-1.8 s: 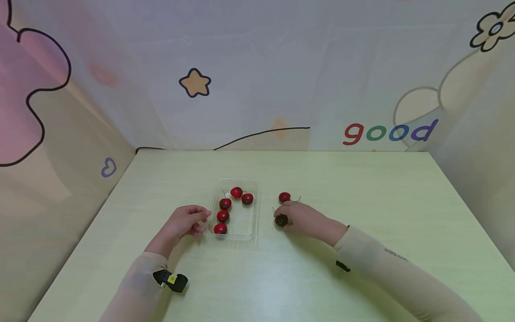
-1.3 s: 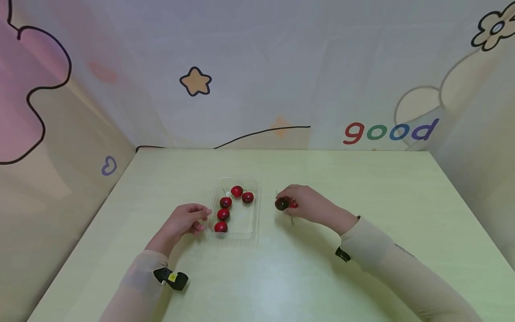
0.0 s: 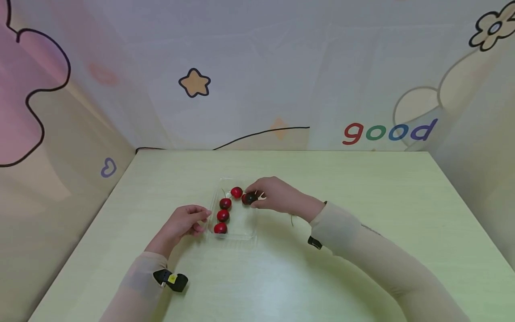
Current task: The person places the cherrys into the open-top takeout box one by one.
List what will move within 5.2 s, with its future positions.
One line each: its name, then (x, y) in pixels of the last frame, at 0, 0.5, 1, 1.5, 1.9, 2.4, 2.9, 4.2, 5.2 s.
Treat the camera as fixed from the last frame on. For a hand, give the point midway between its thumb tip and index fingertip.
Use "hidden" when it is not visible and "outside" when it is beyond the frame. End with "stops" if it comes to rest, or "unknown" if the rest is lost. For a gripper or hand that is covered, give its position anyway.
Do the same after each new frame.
dark red cherry: (251, 197) (245, 203) (245, 205) (244, 205) (245, 205) (245, 207) (246, 207) (249, 204) (249, 204)
right hand: (252, 198) (247, 203) (247, 207) (249, 206) (248, 205) (249, 206) (251, 206) (244, 191) (268, 186)

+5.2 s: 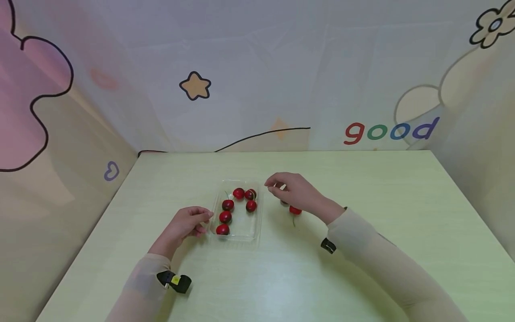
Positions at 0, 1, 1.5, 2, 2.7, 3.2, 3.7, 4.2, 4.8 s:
red cherry: (295, 210) (295, 210) (295, 209) (295, 208) (296, 208) (297, 208) (294, 201) (293, 198) (285, 188)
right hand: (270, 187) (294, 205) (295, 207) (294, 207) (293, 208) (294, 207) (293, 201) (292, 199) (284, 189)

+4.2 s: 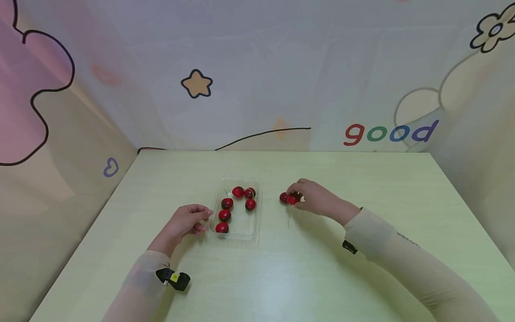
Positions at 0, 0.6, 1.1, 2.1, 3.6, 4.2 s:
red cherry: (293, 198) (284, 188) (266, 186) (246, 204) (246, 218) (246, 219)
right hand: (292, 199) (283, 188) (267, 186) (249, 203) (248, 216) (249, 214)

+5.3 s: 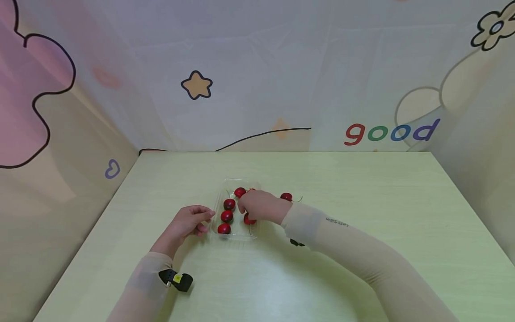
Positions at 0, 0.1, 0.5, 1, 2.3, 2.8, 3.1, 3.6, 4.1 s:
right hand: (249, 213) (249, 211) (252, 203) (266, 189) (286, 197) stops

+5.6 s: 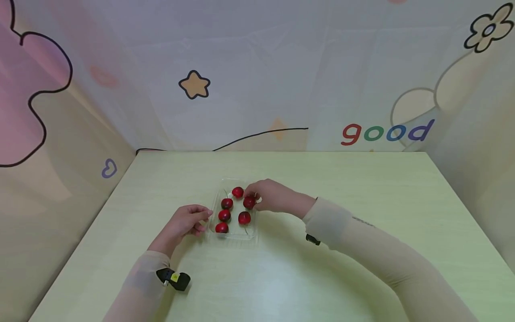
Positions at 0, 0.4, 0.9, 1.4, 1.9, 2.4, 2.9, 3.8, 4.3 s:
red cherry: (249, 202) (243, 211) (240, 218) (239, 225) (240, 227) (241, 229) (242, 230) (246, 229) (246, 229)
right hand: (253, 201) (247, 210) (243, 218) (243, 223) (244, 226) (245, 227) (246, 228) (243, 209) (261, 195)

